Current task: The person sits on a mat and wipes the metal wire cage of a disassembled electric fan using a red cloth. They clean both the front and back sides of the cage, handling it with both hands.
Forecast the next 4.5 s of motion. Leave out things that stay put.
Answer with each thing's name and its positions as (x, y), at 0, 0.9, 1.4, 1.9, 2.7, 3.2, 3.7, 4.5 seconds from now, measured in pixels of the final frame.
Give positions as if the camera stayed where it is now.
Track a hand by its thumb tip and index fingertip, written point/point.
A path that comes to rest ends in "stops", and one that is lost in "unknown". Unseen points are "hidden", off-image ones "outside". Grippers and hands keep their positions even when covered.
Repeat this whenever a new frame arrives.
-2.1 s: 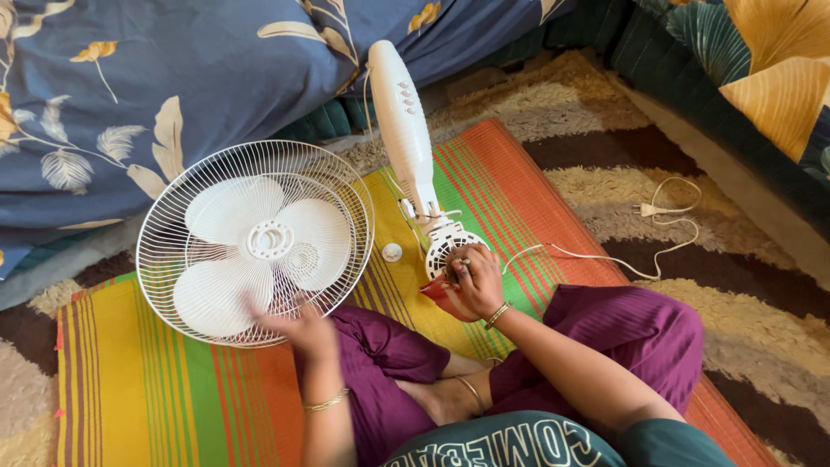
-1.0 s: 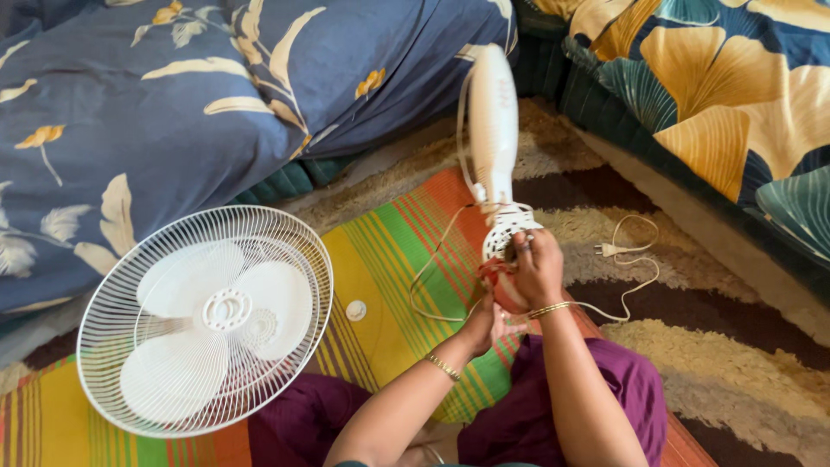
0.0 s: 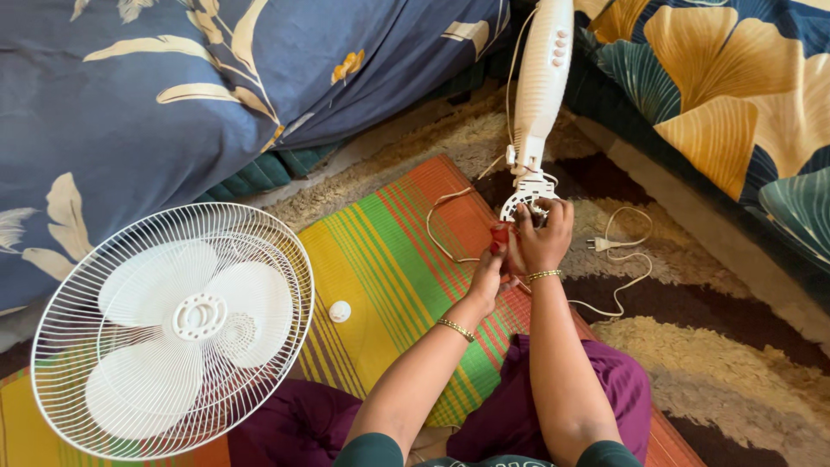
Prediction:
white fan motor and stand body: (532, 166) (513, 208) stops
white wire fan cage with open hub: (197, 318) (197, 318) (184, 307) (192, 302) (376, 259) (370, 265) (384, 258) (381, 260)
red patterned cloth: (503, 244) (421, 330) (394, 336) (420, 318) (466, 288) (403, 293) (408, 307) (398, 274)
left hand: (503, 243)/(508, 246) (345, 317)/(331, 315) (279, 333)/(290, 324) (298, 338)/(301, 328) (346, 337)/(351, 339) (341, 323)/(302, 309) (386, 336)/(368, 311) (386, 340)/(369, 312)
right hand: (521, 205)/(539, 205) (397, 308)/(400, 291) (388, 333)/(389, 312) (312, 357)/(313, 338) (474, 267)/(472, 255) (411, 304)/(406, 269) (398, 339)/(389, 320) (392, 302)/(385, 279)

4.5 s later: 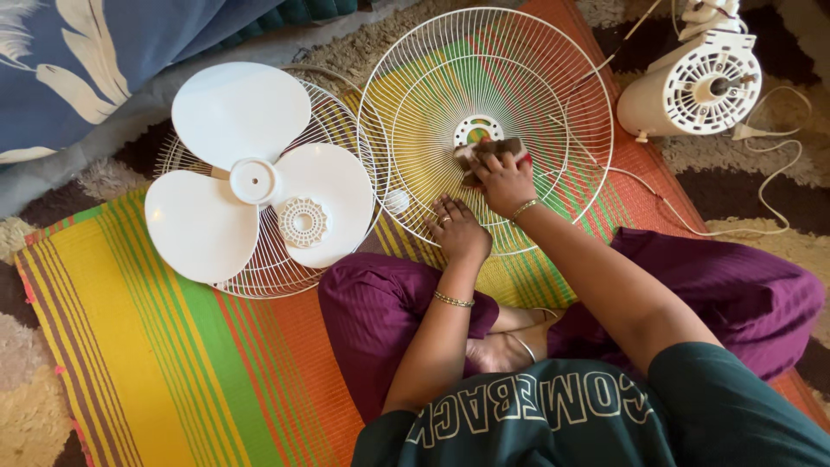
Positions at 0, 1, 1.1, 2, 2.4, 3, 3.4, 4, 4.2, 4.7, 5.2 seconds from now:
white wire fan cage with open hub: (479, 136) (497, 173) (498, 173) (502, 177) (500, 181) (501, 183) (501, 182) (506, 170) (503, 168) (492, 174) (484, 177)
red patterned cloth: (490, 156) (513, 264) (508, 234) (522, 177) (521, 180) (395, 188) (418, 208) (534, 190) (515, 192) (425, 180) (389, 182)
left hand: (473, 228)/(453, 197) (401, 191)/(386, 167) (391, 189)/(367, 160) (366, 180)/(369, 168) (382, 173)/(379, 184) (373, 166)/(384, 147) (395, 172)/(380, 145) (389, 189)/(379, 157) (388, 187)/(377, 160) (386, 195)/(379, 178) (366, 188)/(355, 157)
right hand: (481, 187)/(473, 160) (504, 262)/(495, 264) (498, 228)/(494, 230) (517, 196)/(531, 156) (524, 195)/(526, 166) (399, 192)/(391, 163) (430, 221)/(406, 197) (534, 187)/(534, 158) (519, 196)/(524, 157) (408, 187)/(416, 149) (385, 208)/(387, 172)

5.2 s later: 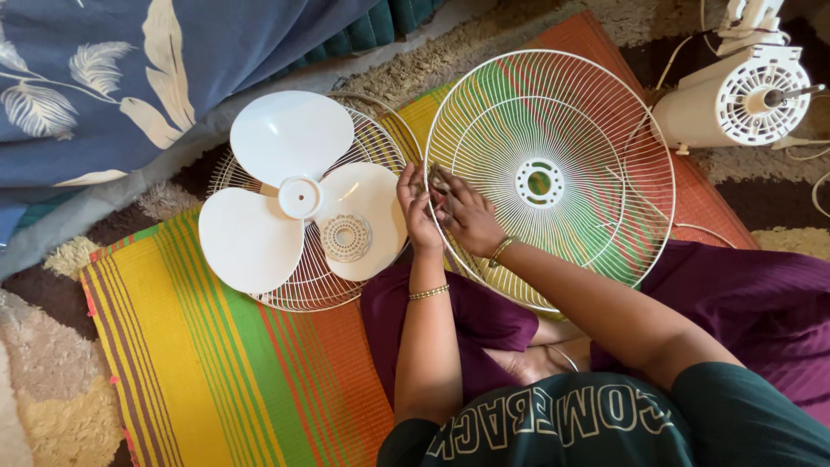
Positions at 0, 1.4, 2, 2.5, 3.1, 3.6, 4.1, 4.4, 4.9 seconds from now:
white wire fan cage with open hub: (539, 182) (543, 192) (578, 160) (564, 154) (563, 154) (564, 149) (554, 157) stops
red patterned cloth: (444, 189) (514, 218) (567, 164) (571, 166) (494, 231) (526, 203) (518, 167) (471, 186) (510, 175)
left hand: (423, 194)/(411, 166) (445, 200)/(448, 203) (450, 200)/(455, 190) (447, 200)/(450, 190) (447, 195)/(448, 185) (445, 189)/(447, 180) stops
right hand: (440, 214)/(440, 180) (518, 248)/(534, 208) (572, 183)/(589, 155) (577, 184)/(587, 171) (493, 261)/(500, 229) (532, 220)/(534, 195) (495, 195)/(508, 156) (461, 217)/(452, 182) (526, 209)/(507, 185)

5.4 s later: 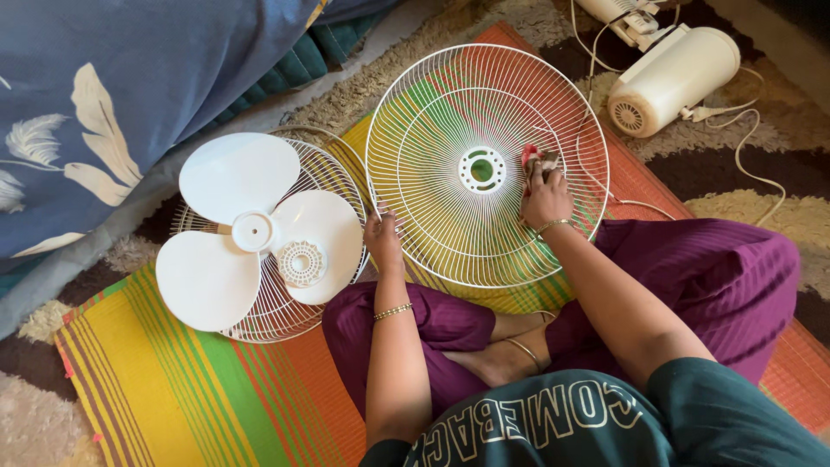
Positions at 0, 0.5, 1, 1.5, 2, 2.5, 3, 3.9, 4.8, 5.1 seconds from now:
white wire fan cage with open hub: (482, 170) (491, 175) (491, 179) (490, 185) (486, 189) (486, 188) (491, 189) (488, 184) stops
red patterned cloth: (538, 162) (549, 162) (535, 190) (490, 189) (485, 185) (486, 187) (498, 190) (486, 190) (507, 202) (515, 198)
left hand: (390, 215)/(385, 205) (408, 226)/(391, 222) (436, 228)/(408, 201) (473, 213)/(455, 176) (488, 223)/(455, 180) (471, 220)/(455, 181) (472, 219)/(455, 176) (485, 215)/(455, 174) (503, 217)/(452, 171) (501, 218)/(451, 178)
right hand: (528, 196)/(540, 164) (551, 202)/(553, 168) (532, 184)/(538, 190) (488, 213)/(475, 196) (488, 208)/(477, 171) (485, 207)/(473, 179) (493, 206)/(494, 185) (484, 212)/(472, 181) (517, 238)/(506, 190) (511, 225)/(510, 186)

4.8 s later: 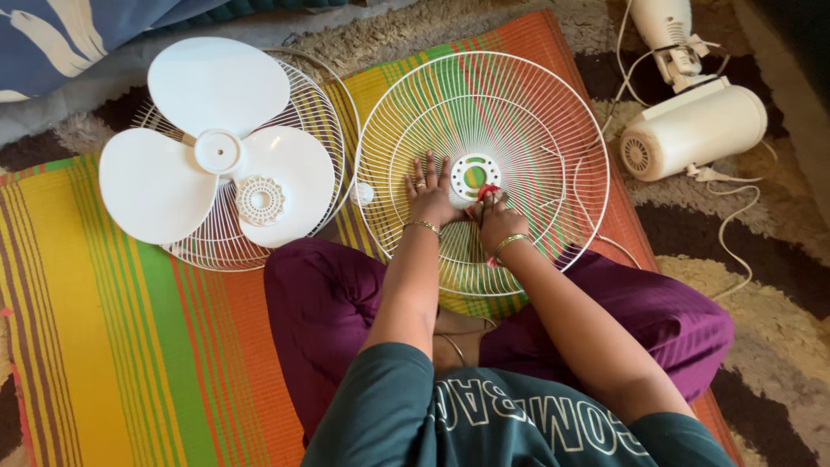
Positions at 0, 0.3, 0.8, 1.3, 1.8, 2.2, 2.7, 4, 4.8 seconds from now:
white wire fan cage with open hub: (476, 178) (475, 176) (477, 176) (474, 179) (482, 189) (489, 179) (492, 184) (468, 182) (466, 185)
red patterned cloth: (488, 204) (497, 202) (517, 178) (539, 198) (538, 213) (527, 231) (522, 243) (534, 176) (510, 174)
left hand: (479, 218)/(444, 155) (477, 218)/(441, 161) (473, 214)/(440, 168) (467, 223)/(418, 188) (487, 231)/(456, 195) (480, 230)/(468, 184) (481, 211)/(475, 183) (446, 284)/(453, 262) (480, 227)/(454, 175)
right hand: (486, 243)/(491, 191) (484, 227)/(496, 188) (506, 203)/(530, 173) (525, 225)/(543, 197) (537, 222)/(544, 217) (525, 227)/(529, 227) (511, 243)/(518, 249) (545, 164)/(566, 148) (469, 197)/(481, 168)

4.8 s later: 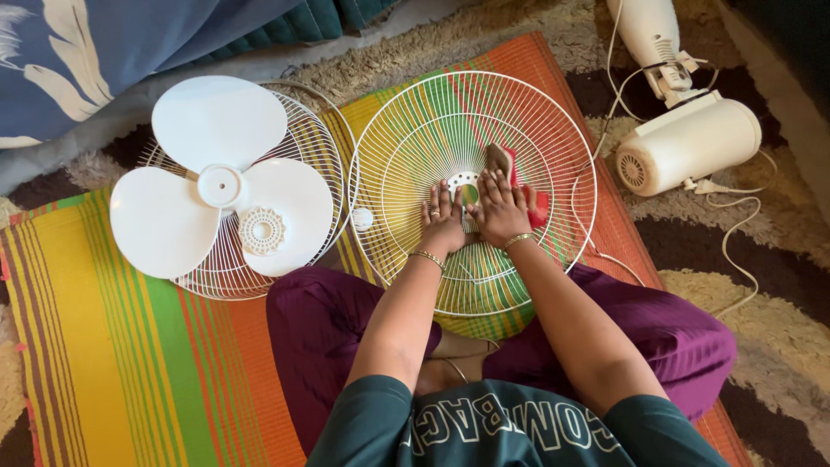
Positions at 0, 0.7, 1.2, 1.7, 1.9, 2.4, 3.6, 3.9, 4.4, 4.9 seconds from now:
red patterned cloth: (511, 182) (551, 177) (489, 186) (537, 164) (550, 163) (491, 180) (493, 116) (500, 106) (504, 121) (500, 168)
right hand: (471, 205)/(482, 177) (513, 182)/(523, 160) (477, 211)/(464, 186) (528, 188)/(519, 152) (524, 182)/(535, 151) (475, 192)/(464, 173) (441, 125)/(446, 95) (458, 121)/(453, 92) (461, 134)/(454, 106) (463, 181)/(453, 159)

